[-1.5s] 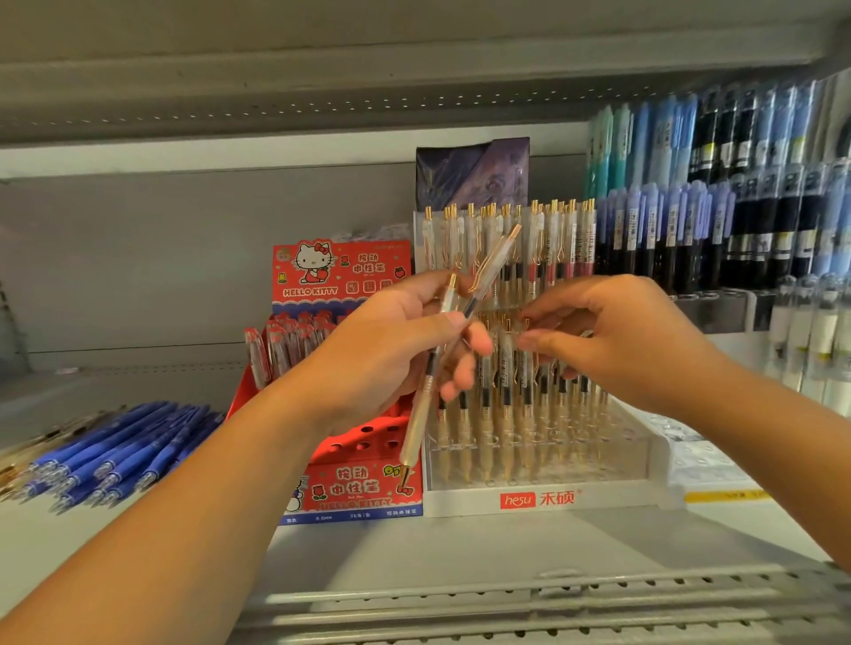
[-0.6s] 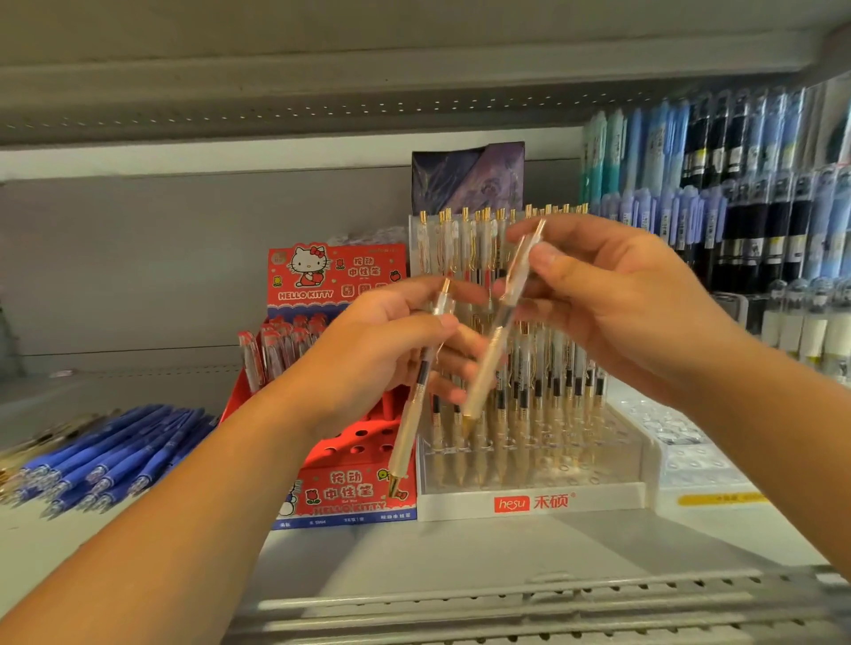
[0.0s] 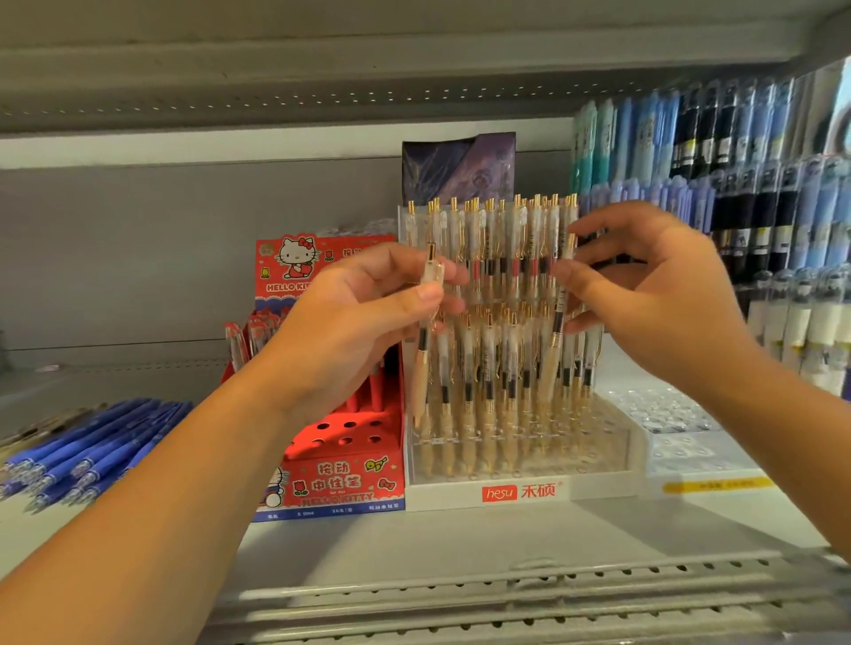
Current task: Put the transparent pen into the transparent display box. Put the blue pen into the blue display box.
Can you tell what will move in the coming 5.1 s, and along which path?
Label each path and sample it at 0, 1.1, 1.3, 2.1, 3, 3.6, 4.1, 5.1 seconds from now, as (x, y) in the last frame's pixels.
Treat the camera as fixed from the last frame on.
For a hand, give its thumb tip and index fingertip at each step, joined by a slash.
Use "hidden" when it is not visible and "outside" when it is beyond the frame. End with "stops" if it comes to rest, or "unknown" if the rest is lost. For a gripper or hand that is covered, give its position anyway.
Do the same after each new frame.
transparent gold-tipped pen: (424, 339) (448, 333) (505, 325) (558, 363) hidden hidden hidden hidden
bunch of transparent pens: (27, 440) (27, 440) (27, 440) (27, 440) (27, 440) (27, 440) (27, 440) (2, 470)
left hand: (438, 294)/(450, 281) (465, 284)/(456, 252) (530, 275)/(512, 242) (513, 382)/(500, 291) (512, 384)/(503, 286) (188, 440)/(193, 361) outside (32, 446)/outside
right hand: (556, 271)/(568, 234) (503, 332)/(517, 306) (494, 337)/(525, 306) (546, 362)/(556, 271) (540, 400)/(549, 301) (257, 435)/(275, 353) outside (32, 450)/(32, 450)

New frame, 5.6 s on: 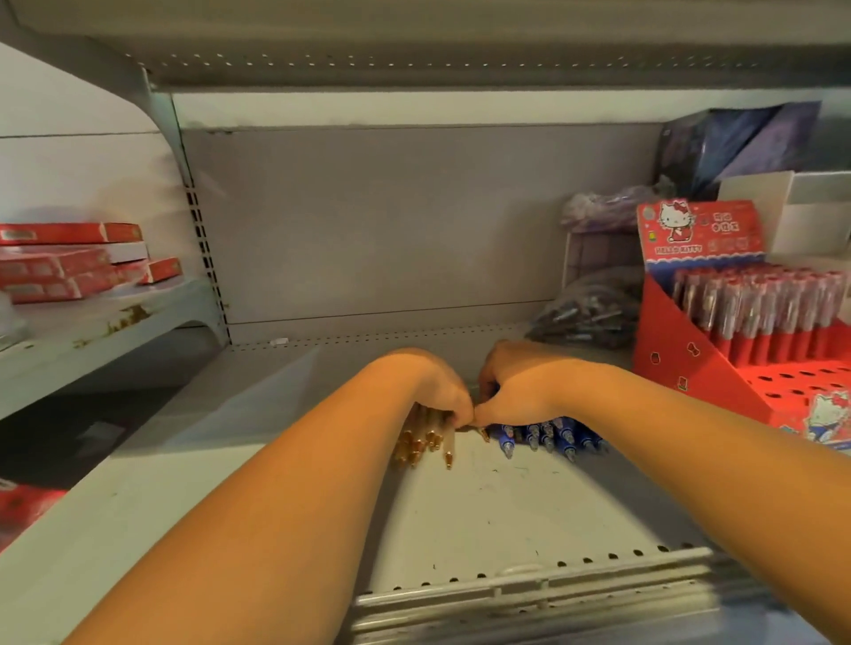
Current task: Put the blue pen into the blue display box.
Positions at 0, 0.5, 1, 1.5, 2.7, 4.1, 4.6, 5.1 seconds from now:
bunch of transparent pens: (425, 434) (393, 421) (415, 413) (568, 317) outside outside outside outside
transparent gold-tipped pen: hidden hidden (514, 353) (775, 298) outside outside hidden hidden
left hand: (451, 417)/(440, 426) (403, 418)/(402, 424) (426, 401)/(420, 411) (609, 317)/(594, 298) outside outside outside outside
right hand: (464, 421)/(499, 420) (467, 384)/(493, 386) (539, 368)/(567, 367) (728, 338)/(716, 352) outside outside outside outside

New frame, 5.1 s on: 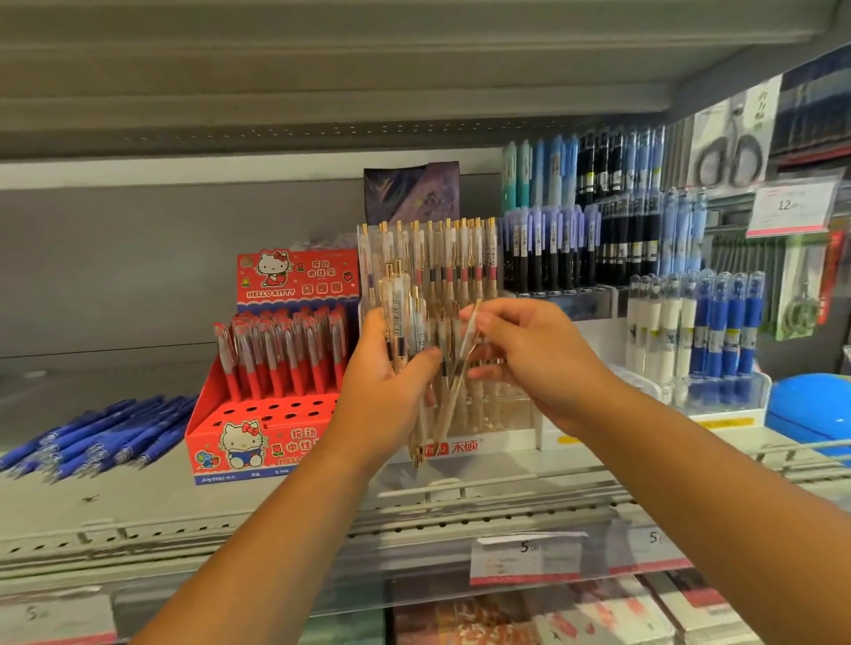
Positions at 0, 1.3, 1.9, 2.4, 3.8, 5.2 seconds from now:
bunch of transparent pens: (406, 348) (403, 346) (373, 360) (332, 359) (328, 355) (326, 354)
transparent gold-tipped pen: (459, 375) (510, 363) hidden hidden hidden hidden
transparent gold-tipped pen: hidden hidden (390, 373) (382, 348) (375, 380) hidden
left hand: (435, 345)/(432, 304) (425, 340)/(420, 309) (410, 353)/(406, 308) (364, 350)/(356, 318) (361, 346)/(348, 317) (353, 342)/(350, 323)
right hand: (476, 316)/(457, 323) (513, 318)/(510, 311) (392, 334)/(403, 326) (393, 305)/(397, 289) (382, 350)/(376, 331) (441, 284)/(448, 275)

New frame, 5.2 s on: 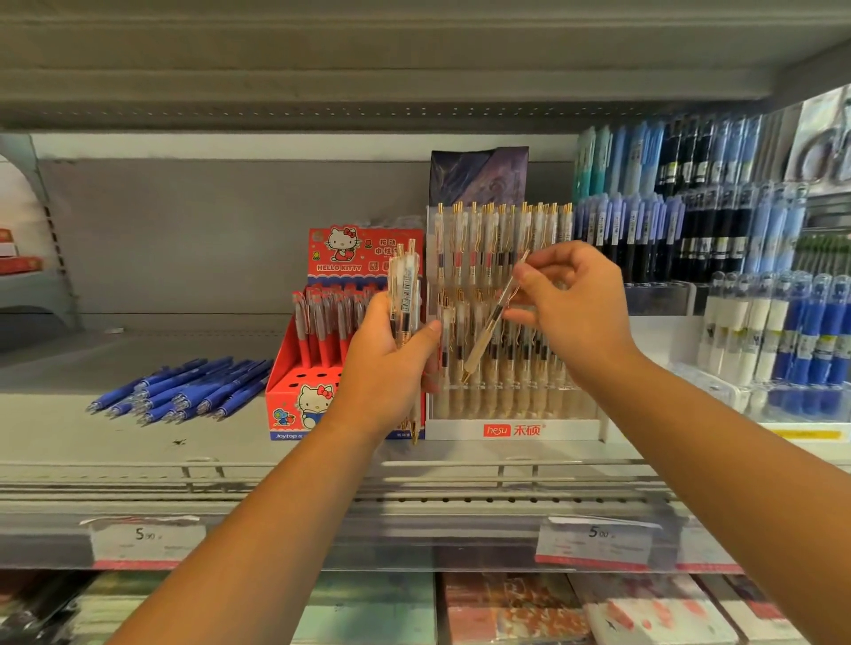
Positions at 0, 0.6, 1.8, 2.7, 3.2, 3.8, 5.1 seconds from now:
bunch of transparent pens: (406, 326) (410, 331) (422, 337) (413, 335) (406, 334) (410, 333) (419, 329)
transparent gold-tipped pen: (495, 317) (462, 349) hidden hidden hidden hidden hidden
transparent gold-tipped pen: hidden hidden (435, 371) (513, 307) (481, 345) hidden hidden
left hand: (432, 317)/(431, 298) (437, 316)/(440, 293) (450, 331)/(454, 301) (437, 322)/(439, 302) (431, 316)/(427, 302) (443, 320)/(439, 299) (446, 322)/(438, 297)
right hand: (521, 266)/(528, 258) (461, 306)/(463, 298) (448, 319)/(438, 322) (519, 247)/(531, 236) (465, 303)/(488, 291) (471, 329)/(488, 310) (519, 257)/(540, 254)

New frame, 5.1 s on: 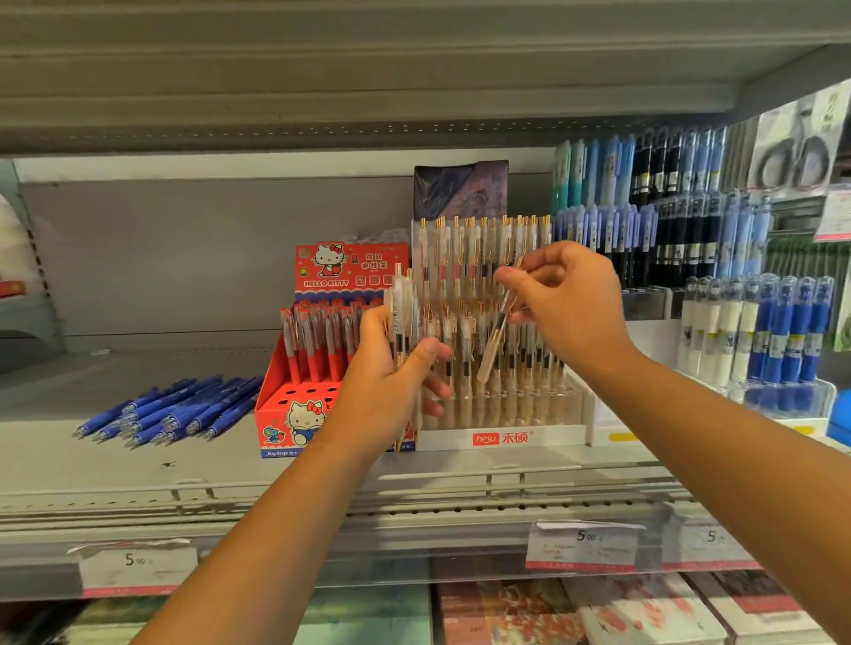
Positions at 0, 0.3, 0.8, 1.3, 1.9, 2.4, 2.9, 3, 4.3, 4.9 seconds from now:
bunch of transparent pens: (404, 343) (408, 343) (412, 345) (414, 347) (396, 339) (410, 342) (410, 343) (411, 342) (420, 349) (426, 350)
transparent gold-tipped pen: (499, 326) (491, 343) (484, 365) hidden hidden hidden hidden hidden hidden hidden
transparent gold-tipped pen: hidden hidden (430, 352) (434, 352) (457, 348) (523, 322) (501, 359) (499, 363) hidden hidden
transparent gold-tipped pen: hidden hidden hidden hidden hidden hidden hidden hidden (467, 356) (538, 321)
left hand: (431, 335)/(422, 311) (431, 337)/(428, 323) (436, 345)/(439, 330) (444, 342)/(446, 319) (421, 322)/(426, 321) (437, 334)/(442, 323) (433, 331)/(441, 327) (435, 332)/(441, 331) (451, 347)/(461, 339) (447, 345)/(446, 348)
right hand: (500, 269)/(520, 266) (478, 295)/(501, 287) (465, 336)/(488, 320) (466, 323)/(457, 309) (483, 307)/(478, 301) (528, 273)/(540, 264) (491, 315)/(509, 310) (489, 326)/(506, 318) (484, 302)/(480, 304) (547, 275)/(558, 265)

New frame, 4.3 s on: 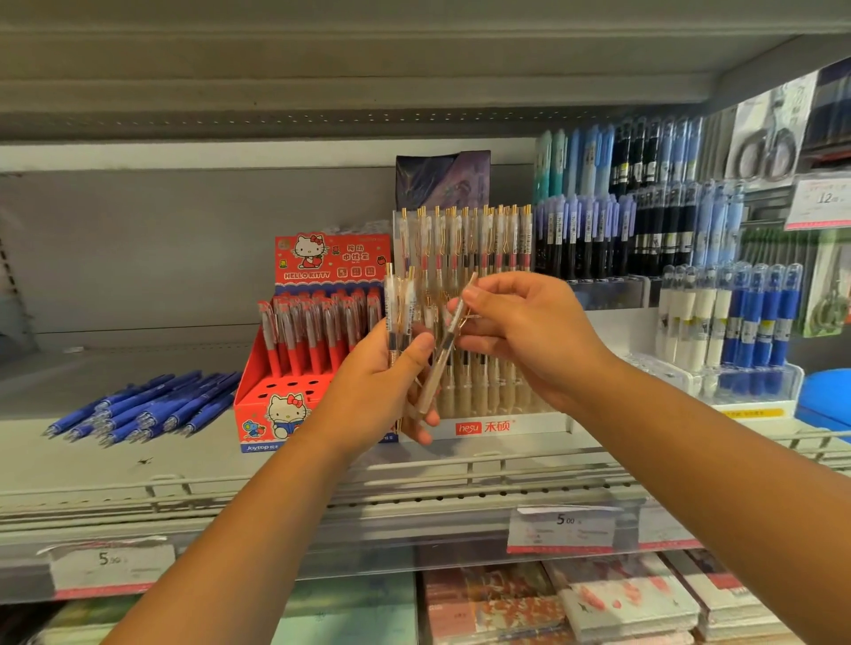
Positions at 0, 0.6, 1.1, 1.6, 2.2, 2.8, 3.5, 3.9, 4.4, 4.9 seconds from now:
bunch of transparent pens: (400, 339) (406, 340) (396, 342) (401, 338) (411, 342) (417, 340) (429, 353) (430, 350) (418, 337) (418, 331)
transparent gold-tipped pen: (448, 346) (518, 310) (498, 354) hidden hidden hidden hidden hidden hidden hidden
transparent gold-tipped pen: hidden hidden hidden hidden (447, 351) (538, 311) (518, 353) hidden hidden hidden
transparent gold-tipped pen: hidden hidden hidden hidden hidden hidden hidden (439, 357) (468, 348) (546, 310)
left hand: (431, 336)/(442, 328) (427, 335)/(427, 337) (418, 329)/(430, 333) (421, 329)/(435, 334) (435, 341)/(456, 341) (438, 345)/(443, 353) (436, 357)/(452, 354) (439, 356)/(462, 339) (433, 350)/(455, 345) (411, 346)/(436, 367)
right hand: (464, 291)/(461, 293) (527, 264)/(537, 253) (494, 316)/(502, 308) (497, 296)/(497, 285) (458, 302)/(453, 300) (546, 264)/(555, 251) (508, 315)/(521, 306) (458, 308)/(451, 276) (475, 299)/(484, 273) (552, 268)/(558, 251)

